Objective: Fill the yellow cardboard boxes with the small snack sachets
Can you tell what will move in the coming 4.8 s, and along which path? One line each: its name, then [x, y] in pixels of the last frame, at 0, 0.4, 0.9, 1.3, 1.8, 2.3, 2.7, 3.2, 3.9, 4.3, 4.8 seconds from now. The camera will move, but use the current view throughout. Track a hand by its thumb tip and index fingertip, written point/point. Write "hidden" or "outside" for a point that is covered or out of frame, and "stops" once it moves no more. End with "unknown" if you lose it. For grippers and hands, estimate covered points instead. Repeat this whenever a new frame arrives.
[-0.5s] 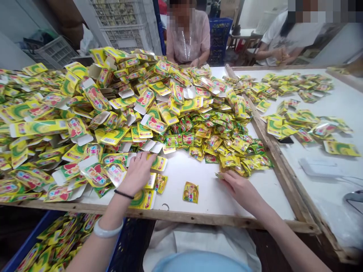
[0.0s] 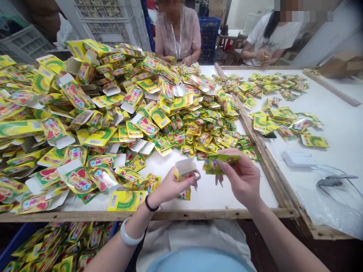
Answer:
yellow cardboard box: [185, 170] [190, 190] [207, 195] hidden hidden hidden hidden hidden hidden hidden hidden
yellow cardboard box: [129, 177] [129, 177] [129, 177] [129, 177] [129, 177] [129, 177] [124, 176] [185, 163] [190, 188] [192, 198] [203, 204]
green and yellow snack sachets: [220, 164] [201, 188] hidden hidden hidden hidden hidden hidden hidden hidden hidden
yellow snack sachet: [184, 193] [184, 193] [184, 193] [183, 187] [195, 176] [198, 186] [207, 178] [195, 183] [203, 183] [199, 193] hidden
green snack sachet: hidden hidden hidden hidden [213, 166] [200, 182] [206, 176] [195, 181] [204, 181] [200, 192] hidden
left hand: [196, 178]/[197, 175] [206, 202]/[208, 188] [209, 217]/[206, 181] [186, 189]/[185, 186] [191, 172]/[194, 166] [193, 184]/[197, 172] [122, 168]/[100, 166] [186, 173]/[182, 156] [207, 208]/[203, 200] [205, 221]/[207, 195] [206, 221]/[200, 172]
right hand: [220, 165]/[220, 160] [207, 192]/[198, 189] [230, 197]/[223, 197] [263, 154]/[258, 142] [223, 166]/[225, 167] [199, 184]/[195, 174] [205, 181]/[203, 176] [192, 189]/[187, 182] [202, 183]/[195, 184] [212, 199]/[205, 198] [225, 194]/[219, 198]

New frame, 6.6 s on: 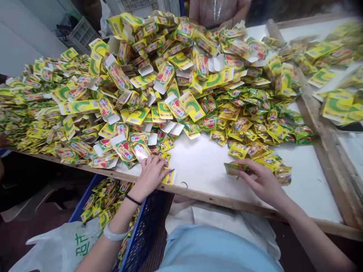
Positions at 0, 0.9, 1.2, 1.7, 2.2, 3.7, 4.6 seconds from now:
yellow cardboard box: [167, 177] [215, 179] [221, 181] [230, 182] hidden hidden hidden
yellow cardboard box: hidden [192, 128] [192, 128] [192, 128] [192, 128] [191, 130] [206, 149]
yellow snack sachet: [235, 169] [253, 166] [232, 181] hidden hidden hidden hidden
yellow snack sachet: hidden [171, 161] [171, 161] [171, 161] [171, 161] [240, 168] [218, 185]
left hand: [171, 169]/[167, 167] [233, 189]/[229, 182] [239, 205]/[231, 190] [245, 207]/[242, 166] [178, 161]/[169, 152] [192, 143]/[198, 125] [219, 157]/[222, 151]
right hand: [238, 171]/[233, 165] [249, 167]/[250, 159] [235, 182]/[227, 183] [236, 190]/[227, 188] [301, 131]/[313, 118] [235, 172]/[235, 172] [230, 186]/[219, 179]

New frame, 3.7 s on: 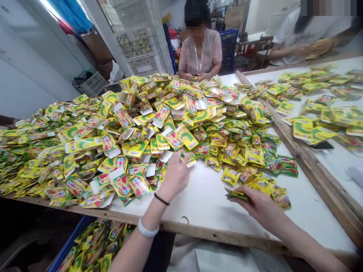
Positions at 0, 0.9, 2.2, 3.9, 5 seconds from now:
yellow cardboard box: [188, 159] [203, 178] [221, 214] hidden hidden
yellow cardboard box: hidden hidden [190, 158] [190, 158] [190, 150]
yellow snack sachet: [237, 195] [218, 216] [232, 205] hidden hidden
yellow snack sachet: [230, 176] [230, 176] [230, 176] [221, 184] [262, 190]
left hand: [189, 172]/[193, 155] [216, 186]/[217, 179] [239, 236]/[234, 223] [215, 182]/[216, 185] [200, 150]/[195, 144]
right hand: [234, 201]/[234, 200] [231, 217]/[218, 210] [246, 208]/[239, 211] unknown

